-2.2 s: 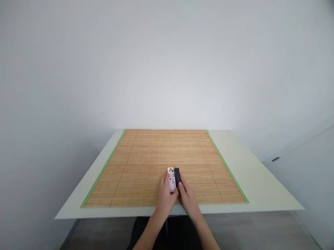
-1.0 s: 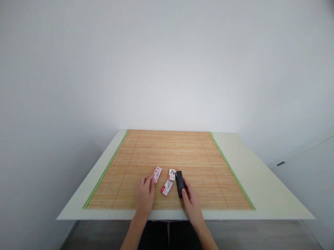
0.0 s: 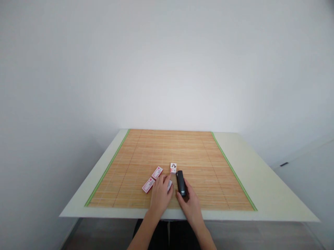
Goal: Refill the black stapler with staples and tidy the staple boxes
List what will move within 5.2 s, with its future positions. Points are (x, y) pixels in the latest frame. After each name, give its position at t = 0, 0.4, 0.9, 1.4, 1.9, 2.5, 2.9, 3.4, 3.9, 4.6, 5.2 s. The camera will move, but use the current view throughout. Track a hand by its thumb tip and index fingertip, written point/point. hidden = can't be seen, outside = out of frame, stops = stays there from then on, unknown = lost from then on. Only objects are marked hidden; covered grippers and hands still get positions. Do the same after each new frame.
red and white staple box: (169, 186) (171, 193) (176, 197) (175, 197) (175, 197) (178, 197) (179, 197) (179, 196) (176, 196) (172, 197) (180, 195)
left hand: (171, 185)/(173, 175) (173, 198)/(174, 188) (174, 196)/(174, 184) (178, 198)/(174, 183) (175, 208)/(173, 193) (176, 204)/(178, 195) (176, 206)/(176, 189) (173, 201)/(172, 188) (173, 201)/(171, 184) (168, 202)/(169, 195) (169, 203)/(171, 191)
right hand: (179, 193)/(184, 179) (188, 189)/(186, 180) (182, 184)/(176, 178) (192, 174)/(191, 171) (198, 193)/(196, 192) (189, 197)/(184, 200) (186, 199)/(187, 190) (183, 196)/(181, 185) (171, 180)/(172, 181) (172, 199)/(170, 200) (188, 194)/(187, 193)

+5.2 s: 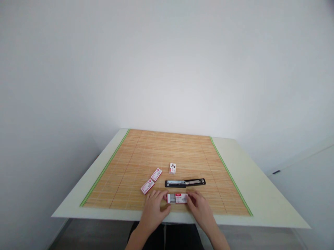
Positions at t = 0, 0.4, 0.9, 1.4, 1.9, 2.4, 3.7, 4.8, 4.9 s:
black stapler: (184, 183) (184, 183) (184, 183) (172, 182) (187, 183) (187, 185) (188, 186) (150, 183) (148, 182)
red and white staple box: (156, 174) (156, 174) (156, 174) (156, 174) (156, 174) (156, 174) (156, 174) (139, 172) (137, 172)
red and white staple box: (147, 186) (147, 186) (147, 186) (147, 186) (147, 186) (151, 184) (137, 186) (137, 187) (134, 186)
red and white staple box: (180, 198) (179, 198) (179, 199) (179, 199) (181, 199) (155, 191) (144, 187) (143, 186) (140, 186)
small white box with black picture: (172, 167) (172, 167) (172, 167) (172, 167) (172, 167) (172, 167) (165, 167) (146, 172) (143, 171)
left hand: (168, 206)/(170, 194) (176, 206)/(175, 194) (171, 195)/(171, 185) (172, 197)/(171, 189) (182, 205)/(183, 193) (157, 192)/(156, 176) (167, 175)/(170, 168) (133, 179)/(135, 172) (131, 179)/(132, 172)
right hand: (188, 196)/(186, 196) (182, 199)/(181, 196) (204, 183)/(201, 176) (171, 185)/(168, 180) (186, 185)/(186, 181) (188, 187)/(188, 185) (188, 187)/(188, 186) (153, 197)/(153, 191) (148, 196)/(149, 189)

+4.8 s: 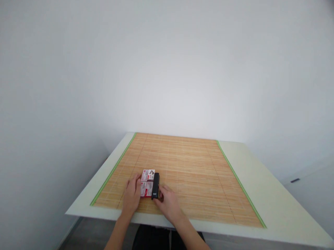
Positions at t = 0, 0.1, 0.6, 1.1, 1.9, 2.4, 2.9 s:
black stapler: (156, 185) (153, 185) (149, 184) stops
red and white staple box: (142, 189) (140, 188) (136, 186) stops
red and white staple box: (149, 189) (146, 189) (142, 187) stops
left hand: (139, 181)/(140, 174) (137, 181)/(138, 174) (137, 181)/(137, 174) (138, 181)/(136, 174) outside/(173, 220) unknown
right hand: (158, 200)/(158, 194) (154, 199)/(154, 192) (149, 198)/(151, 184) (148, 198)/(151, 184) (157, 197)/(156, 184) (158, 196)/(154, 190) (178, 194)/(174, 184)

